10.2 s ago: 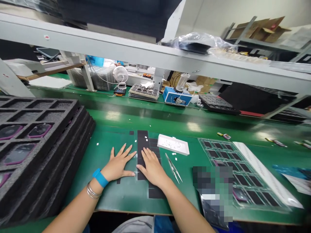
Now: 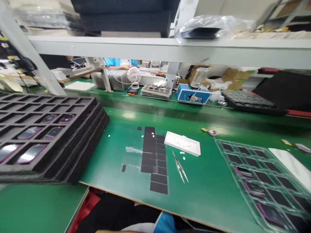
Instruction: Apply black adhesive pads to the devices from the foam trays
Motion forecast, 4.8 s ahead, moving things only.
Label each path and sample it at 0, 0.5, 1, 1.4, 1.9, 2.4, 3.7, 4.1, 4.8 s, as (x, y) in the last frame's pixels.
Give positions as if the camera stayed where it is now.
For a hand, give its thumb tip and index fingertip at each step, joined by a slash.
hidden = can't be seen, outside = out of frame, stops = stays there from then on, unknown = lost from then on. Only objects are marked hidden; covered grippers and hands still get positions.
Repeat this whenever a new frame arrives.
purple device with yellow battery: (212, 133) (212, 133) (207, 131) (199, 124) (141, 148) stops

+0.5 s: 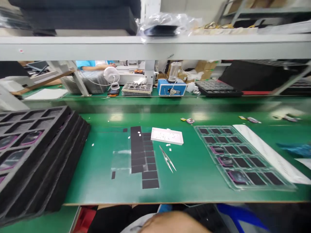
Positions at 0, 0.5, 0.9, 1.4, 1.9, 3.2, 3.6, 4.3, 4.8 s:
purple device with yellow battery: (190, 120) (187, 120) (177, 116) (126, 151) (126, 151) (128, 149) stops
right hand: (145, 215)/(138, 207) (184, 122)/(187, 120) (174, 120)/(175, 114) (131, 155)/(127, 147) (129, 152)/(128, 153) (130, 152)/(130, 153) (161, 134)/(160, 136) (134, 149)/(132, 150) (133, 149)/(130, 151)

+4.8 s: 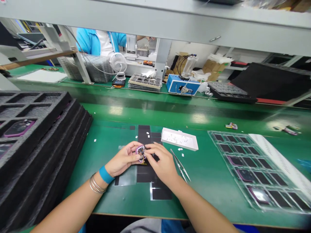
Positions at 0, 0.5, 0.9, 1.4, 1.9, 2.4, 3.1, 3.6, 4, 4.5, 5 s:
purple device with yellow battery: (141, 153) (142, 159) (138, 148) (142, 159) (129, 146) (123, 124) (124, 124) (124, 124) (124, 124) (125, 124) (140, 148)
small black adhesive pad: (132, 127) (132, 127) (132, 127) (132, 127) (132, 127) (132, 128) (133, 128) (133, 128) (133, 128) (137, 131) (144, 149)
left hand: (141, 157)/(143, 147) (144, 159)/(145, 152) (137, 150)/(138, 142) (142, 159)/(146, 150) (132, 144)/(132, 141) (124, 120)/(123, 119) (124, 121)/(124, 120) (125, 121)/(124, 120) (125, 121)/(124, 120) (127, 120)/(126, 119) (145, 144)/(145, 142)
right hand: (147, 153)/(144, 155) (145, 154)/(142, 157) (141, 160)/(140, 150) (148, 152)/(143, 149) (146, 138)/(144, 136) (136, 127)/(133, 128) (136, 128)/(133, 128) (135, 128)/(132, 128) (135, 127)/(133, 130) (139, 131)/(138, 132) (145, 149)/(150, 148)

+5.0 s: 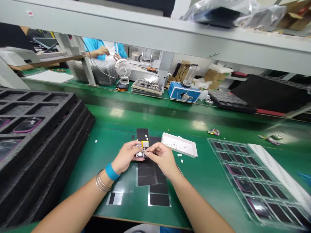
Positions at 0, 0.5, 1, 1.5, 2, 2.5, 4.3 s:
purple device with yellow battery: (141, 151) (141, 150) (138, 152) (144, 153) (142, 147) (142, 150) (46, 109)
purple device with yellow battery: (215, 132) (215, 132) (215, 132) (215, 132) (215, 132) (215, 132) (202, 121)
left hand: (146, 148)/(145, 146) (146, 147)/(146, 145) (146, 147)/(146, 145) (148, 154)/(150, 146) (145, 146)/(147, 140) (148, 149)/(149, 142) (150, 172)/(151, 149)
right hand: (146, 153)/(150, 152) (144, 152)/(146, 151) (143, 152)/(147, 147) (149, 146)/(148, 146) (147, 150)/(145, 148) (143, 153)/(145, 140) (197, 120)/(201, 120)

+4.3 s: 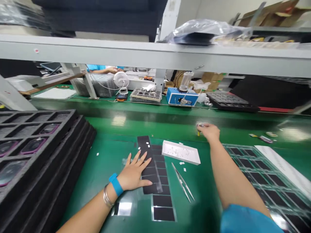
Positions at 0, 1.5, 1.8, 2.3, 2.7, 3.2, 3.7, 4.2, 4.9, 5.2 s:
purple device with yellow battery: (200, 126) (138, 168) (139, 168) (143, 167) (144, 168) (144, 168) (144, 174) (139, 166) (143, 177) (134, 164)
left hand: (151, 183)/(151, 158) (141, 170)/(143, 154) (142, 170)/(144, 154) (144, 171)/(145, 155) (144, 171)/(144, 155) (146, 173)/(145, 157) (145, 172)/(148, 160) (142, 164)/(143, 154) (148, 172)/(151, 165) (141, 159)/(141, 156)
right hand: (196, 125)/(200, 125) (166, 159)/(163, 160) (162, 157)/(160, 157) (150, 163)/(149, 164) (151, 164)/(149, 167) (151, 165)/(147, 167) (149, 166)/(147, 168) (145, 169)/(144, 160) (149, 164)/(144, 160) (139, 174)/(137, 165)

